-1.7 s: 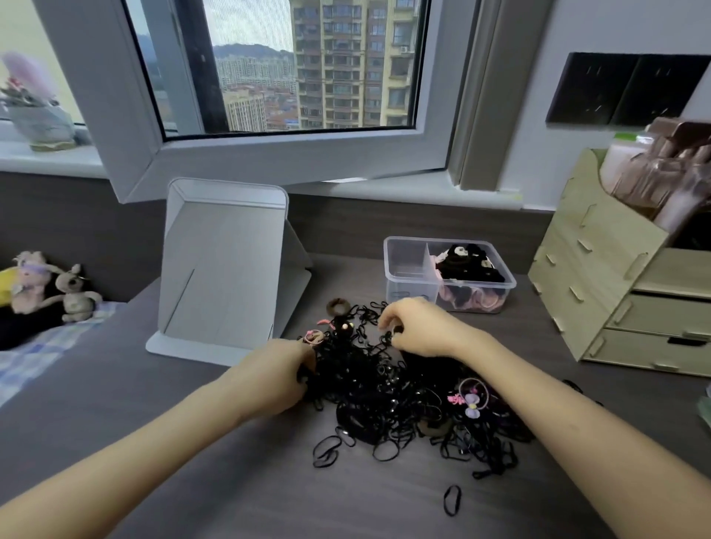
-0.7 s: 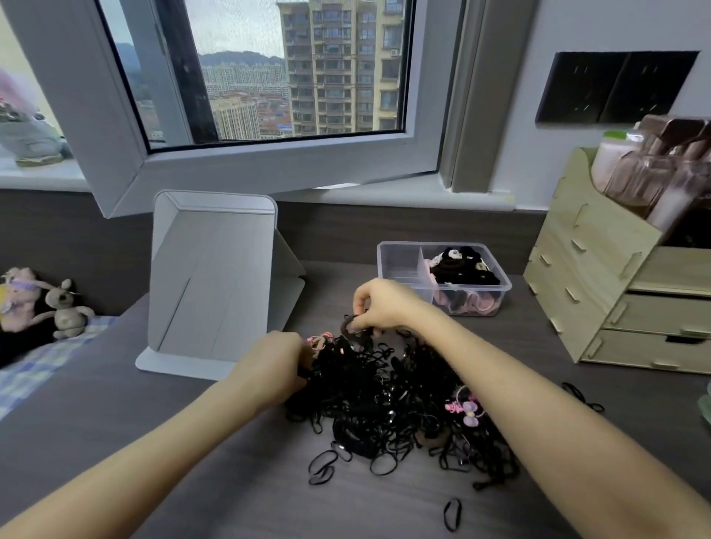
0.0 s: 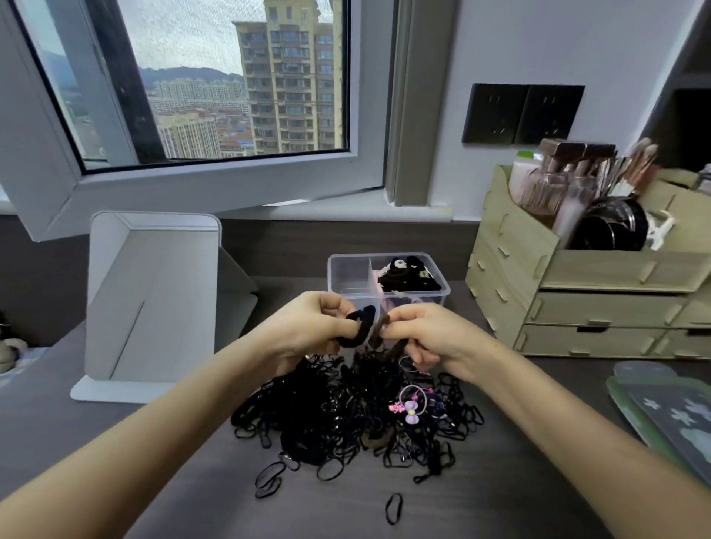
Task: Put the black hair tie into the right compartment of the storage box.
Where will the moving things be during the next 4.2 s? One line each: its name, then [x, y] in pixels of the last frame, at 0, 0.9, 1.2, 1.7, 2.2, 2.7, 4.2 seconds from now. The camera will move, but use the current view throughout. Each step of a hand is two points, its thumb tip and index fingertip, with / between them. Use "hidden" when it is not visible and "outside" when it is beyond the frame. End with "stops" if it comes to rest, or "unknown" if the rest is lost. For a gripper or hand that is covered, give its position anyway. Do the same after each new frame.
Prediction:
dark brown hair tie: [378, 335] [422, 273] [420, 273] [405, 269] stops
thick black hair tie: [359, 326] [397, 268] [401, 263] [375, 262] stops
small tan hair tie: [262, 361] [262, 361] [262, 361] [262, 361] [279, 354] hidden hidden
left hand: [364, 334]/[358, 326] [392, 273]/[390, 268] [392, 263]/[395, 266] [338, 263]/[358, 259] [271, 351]/[263, 358] [260, 376]/[242, 384] [419, 341]/[401, 348]
right hand: [379, 332]/[377, 335] [426, 271]/[427, 266] [428, 262]/[424, 263] [375, 308]/[371, 306] [294, 363]/[289, 354] [341, 365]/[333, 344] [415, 352]/[403, 325]

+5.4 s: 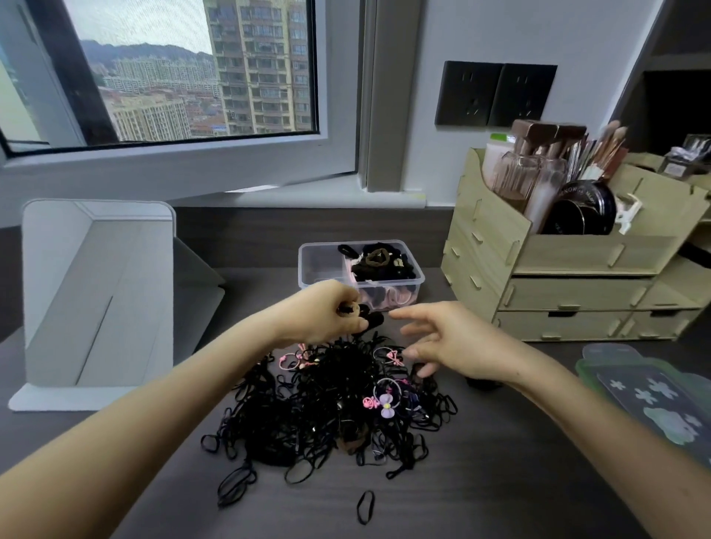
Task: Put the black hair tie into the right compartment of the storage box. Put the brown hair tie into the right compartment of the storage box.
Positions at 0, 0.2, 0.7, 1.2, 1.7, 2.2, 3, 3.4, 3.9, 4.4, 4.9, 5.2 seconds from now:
small tan hair tie: [348, 308] [349, 276] [354, 271] [358, 267] stops
bunch of black hair ties: [369, 318] [369, 281] [376, 236] [380, 245] [377, 249] [380, 251] stops
brown hair tie: [351, 443] [351, 443] [351, 443] [351, 443] [351, 443] [351, 443] [351, 443] [351, 443] [379, 355] [406, 365] [389, 369] [388, 367]
bunch of thick black hair ties: hidden hidden hidden hidden hidden hidden hidden hidden hidden hidden [263, 384] [291, 351]
left hand: [369, 318]/[346, 320] [371, 283]/[353, 291] [378, 238]/[370, 240] [368, 234]/[376, 241] [351, 237]/[372, 226] [368, 253]/[372, 243] [358, 254]/[370, 233] [318, 358]/[326, 350] [328, 396]/[320, 346] [285, 451]/[298, 420] [266, 382]/[277, 371] [297, 347]/[274, 361]
right hand: [408, 346]/[385, 303] [399, 332]/[369, 306] [399, 236]/[392, 229] [395, 245]/[388, 236] [384, 257]/[384, 250] [384, 255]/[386, 266] [379, 251]/[391, 232] [376, 440]/[355, 379] [376, 361]/[393, 378] [400, 367]/[405, 371] [394, 356]/[379, 348] [383, 346]/[388, 359]

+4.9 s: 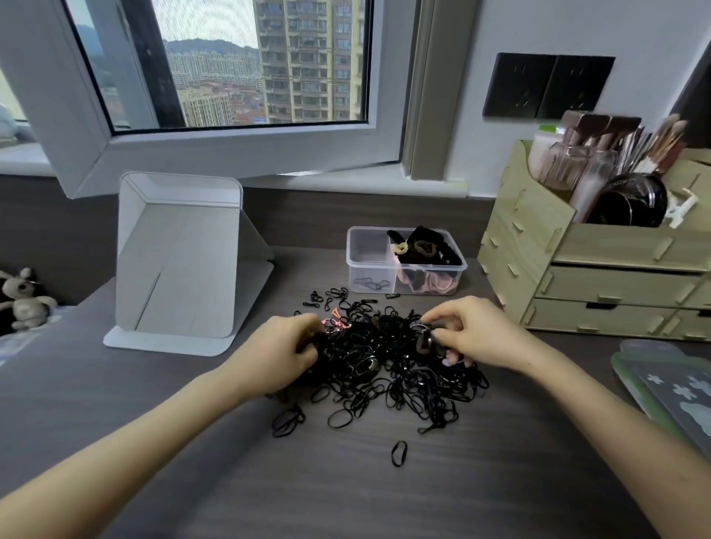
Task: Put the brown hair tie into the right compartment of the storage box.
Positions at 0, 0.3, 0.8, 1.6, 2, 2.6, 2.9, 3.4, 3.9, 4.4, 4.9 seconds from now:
brown hair tie: [424, 341] [424, 337] [418, 325] [408, 314] [408, 318] [415, 330] [386, 299] [348, 292] [346, 284] [380, 311] [394, 307]
bunch of thick black hair ties: [311, 342] [337, 314] [329, 305] [352, 311] [352, 284] [352, 355] [366, 281] [349, 267] [348, 253] [395, 278] [409, 268]
left hand: [314, 340]/[324, 332] [344, 312]/[322, 323] [322, 305]/[342, 306] [359, 313]/[360, 309] [363, 306]/[378, 301] [372, 363]/[365, 358] [365, 274]/[374, 282] [350, 258]/[344, 276] [348, 245]/[347, 262] [406, 278]/[405, 284] [416, 284]/[411, 289]
right hand: [431, 329]/[417, 321] [421, 318]/[425, 330] [419, 326]/[431, 326] [396, 308]/[405, 315] [397, 311]/[412, 311] [405, 321]/[412, 320] [379, 288]/[387, 293] [370, 287]/[372, 296] [390, 328]/[385, 320] [419, 289]/[422, 282] [431, 296]/[430, 285]

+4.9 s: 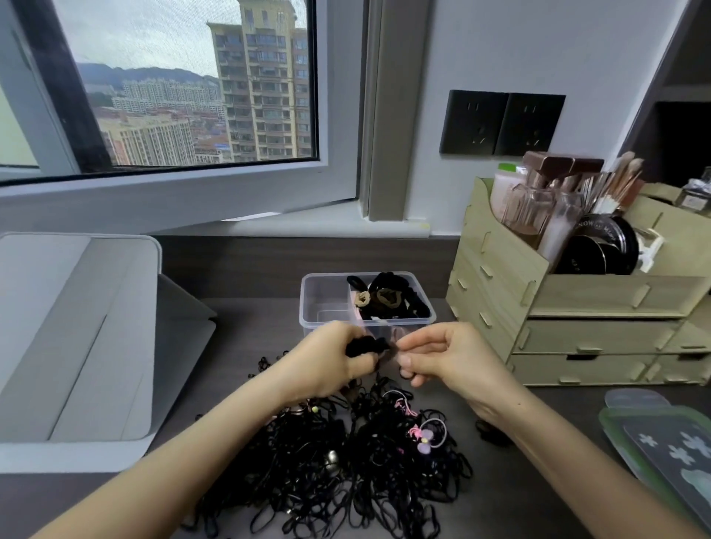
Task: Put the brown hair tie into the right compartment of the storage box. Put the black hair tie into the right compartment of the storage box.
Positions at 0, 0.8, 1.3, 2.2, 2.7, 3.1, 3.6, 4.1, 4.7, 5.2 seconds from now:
bunch of thick black hair ties: [367, 347] [399, 290] [399, 288] [388, 291] [388, 291] [388, 291] [388, 291] [388, 291] [388, 291] hidden
thick black hair tie: hidden hidden hidden hidden hidden hidden [247, 439] [304, 373] [257, 341] [243, 419]
black hair tie: hidden hidden hidden hidden hidden hidden hidden hidden [333, 398] [376, 320]
left hand: [379, 352]/[373, 361] [399, 313]/[402, 278] [399, 280]/[392, 261] [397, 291]/[382, 271] [365, 257]/[366, 257] [262, 417]/[248, 417] [268, 439]/[268, 422] [299, 363]/[287, 378] [256, 312]/[251, 347] [250, 423]/[257, 415]
right hand: [398, 365]/[396, 352] [423, 288]/[410, 283] [408, 298]/[395, 284] [416, 291]/[399, 275] [384, 324]/[373, 315] [301, 482]/[286, 416] [371, 435]/[346, 417] [372, 492]/[367, 439] [333, 374]/[324, 387] [361, 293]/[371, 311]

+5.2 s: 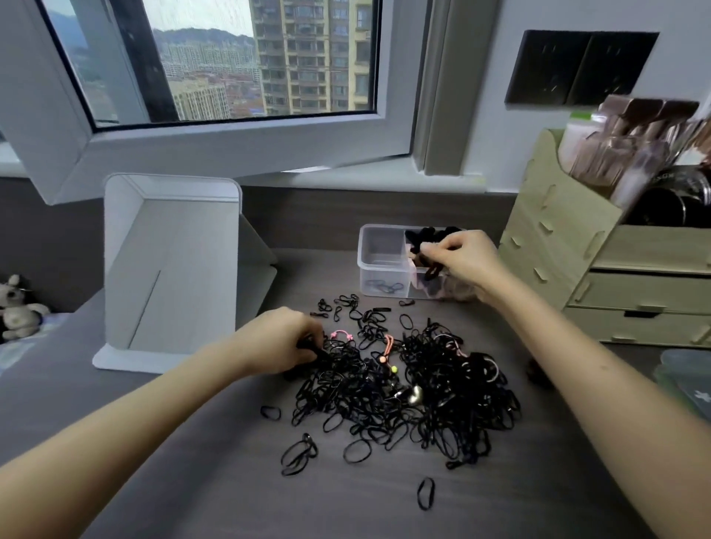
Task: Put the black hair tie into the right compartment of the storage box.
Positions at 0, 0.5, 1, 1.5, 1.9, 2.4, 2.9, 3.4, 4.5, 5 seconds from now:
thick black hair tie: [311, 346] [348, 301] [427, 221] [451, 226] [406, 235] [411, 210] [454, 244] [448, 245] hidden hidden
black hair tie: [432, 268] [468, 249] [453, 234] hidden hidden hidden hidden hidden hidden hidden
left hand: [316, 351]/[321, 345] [353, 297]/[349, 301] [426, 214]/[423, 224] [453, 224]/[440, 232] [418, 229]/[415, 235] [405, 190]/[413, 211] [460, 224]/[448, 223] [465, 195]/[448, 206] [391, 401]/[411, 384] [358, 372]/[369, 360]
right hand: [419, 242]/[428, 259] [469, 242]/[467, 248] [457, 230]/[458, 229] [460, 223]/[454, 222] [419, 228]/[415, 226] [445, 204]/[435, 214] [477, 216]/[469, 221] [481, 226]/[471, 208] [464, 340]/[498, 353] [399, 329]/[404, 319]

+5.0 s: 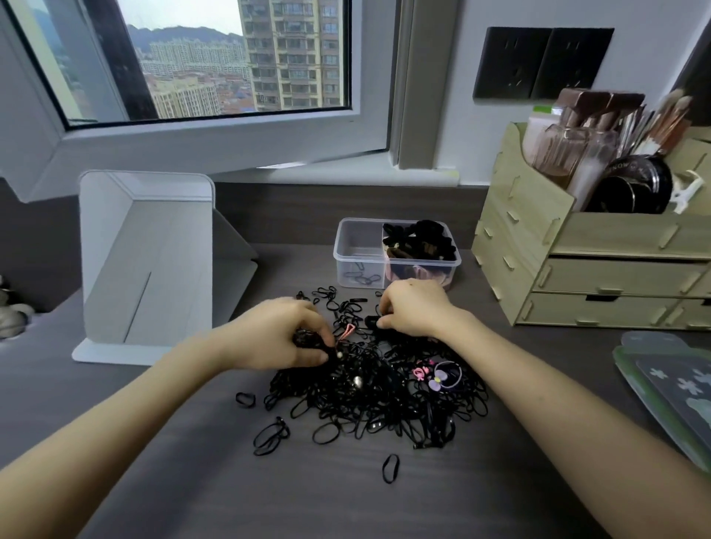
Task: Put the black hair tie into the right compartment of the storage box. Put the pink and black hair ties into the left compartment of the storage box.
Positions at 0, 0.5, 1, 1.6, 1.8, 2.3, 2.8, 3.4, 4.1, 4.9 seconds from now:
thick black hair ties: [378, 325] [403, 300] [434, 283] [431, 295] [431, 295] [433, 228] stops
thick black hair tie: hidden hidden hidden [399, 349] [393, 297] [416, 231] [406, 231] stops
pile of pink and black hair ties: [375, 383] [375, 383] [375, 383] [375, 383] [375, 383] [375, 383] [375, 383] [375, 383] [366, 378] [365, 394]
left hand: [329, 358]/[340, 346] [395, 369]/[404, 353] [397, 360]/[390, 356] [402, 350]/[402, 343] [393, 294]/[379, 303] [413, 220]/[418, 223] [400, 209]/[402, 210] [309, 367]/[301, 325] [326, 291]/[320, 281] [346, 253]/[339, 282]
right hand: [373, 318]/[379, 308] [388, 301]/[400, 294] [420, 277]/[426, 276] [416, 288]/[420, 285] [417, 289]/[419, 286] [431, 222]/[433, 232] [427, 220]/[436, 215] [462, 373]/[469, 330] [396, 294]/[397, 282] [383, 300]/[373, 286]

